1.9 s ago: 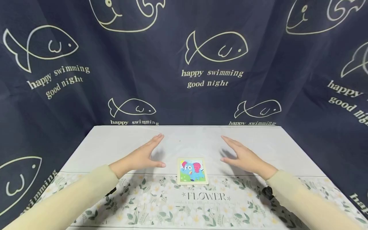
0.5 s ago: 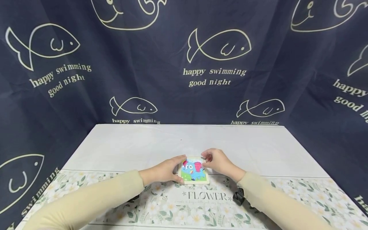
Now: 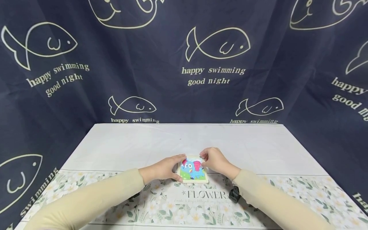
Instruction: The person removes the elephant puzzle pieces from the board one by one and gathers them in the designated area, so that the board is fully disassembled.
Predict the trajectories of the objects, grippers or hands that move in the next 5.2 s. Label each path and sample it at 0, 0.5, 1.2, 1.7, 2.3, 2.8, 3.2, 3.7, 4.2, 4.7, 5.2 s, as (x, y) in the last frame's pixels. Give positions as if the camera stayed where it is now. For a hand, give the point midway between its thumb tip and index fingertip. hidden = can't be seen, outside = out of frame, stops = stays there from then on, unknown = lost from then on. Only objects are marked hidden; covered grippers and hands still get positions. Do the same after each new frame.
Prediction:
left hand: (188, 169) (188, 170) (193, 171) (193, 171) (193, 170) (194, 170) (196, 168) (199, 169) (199, 168) (200, 163) (200, 164)

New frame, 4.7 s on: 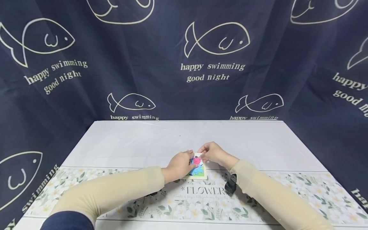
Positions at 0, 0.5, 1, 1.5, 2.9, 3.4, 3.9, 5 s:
white and pink corner puzzle piece: (198, 157) (198, 155) (200, 152) (200, 146) (197, 139) (192, 136) (186, 134) (182, 133)
right hand: (203, 157) (204, 154) (205, 150) (205, 143) (202, 136) (198, 134) (192, 132) (190, 130)

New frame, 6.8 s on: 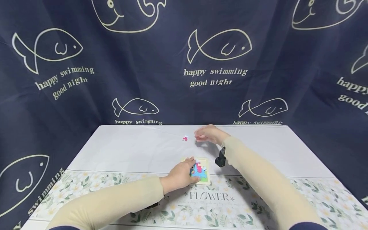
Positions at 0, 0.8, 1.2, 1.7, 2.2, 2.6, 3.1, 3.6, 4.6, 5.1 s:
pink, white and blue edge puzzle piece: (202, 170) (202, 170) (202, 170) (202, 170) (202, 170) (202, 168) (202, 161) (203, 155) (200, 142) (199, 141)
right hand: (199, 135) (203, 148) (205, 159) (207, 168) (207, 168) (206, 168) (207, 160) (207, 155) (205, 142) (206, 140)

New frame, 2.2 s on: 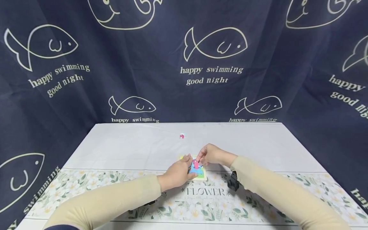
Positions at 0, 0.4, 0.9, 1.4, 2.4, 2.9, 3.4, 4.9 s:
pink, white and blue edge puzzle piece: (198, 166) (199, 165) (199, 158) (200, 152) (197, 140) (196, 138) (196, 136) (195, 134)
right hand: (204, 164) (203, 164) (203, 157) (204, 151) (202, 139) (202, 137) (202, 135) (201, 133)

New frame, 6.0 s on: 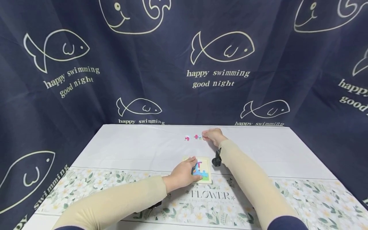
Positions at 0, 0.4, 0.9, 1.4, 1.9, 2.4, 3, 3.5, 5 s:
right hand: (207, 135) (211, 136) (212, 136) (212, 139) (211, 144) (209, 149) (207, 160) (207, 167) (208, 173)

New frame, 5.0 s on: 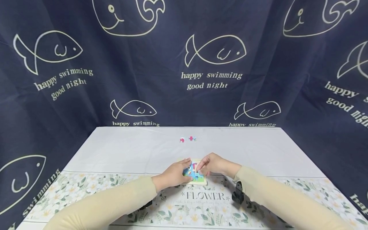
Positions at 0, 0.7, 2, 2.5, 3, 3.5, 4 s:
blue and green corner puzzle piece: (200, 177) (200, 176) (199, 166) (201, 159) (203, 153) (204, 147) (204, 144)
right hand: (202, 173) (203, 174) (204, 163) (205, 157) (207, 150) (209, 146) (209, 143)

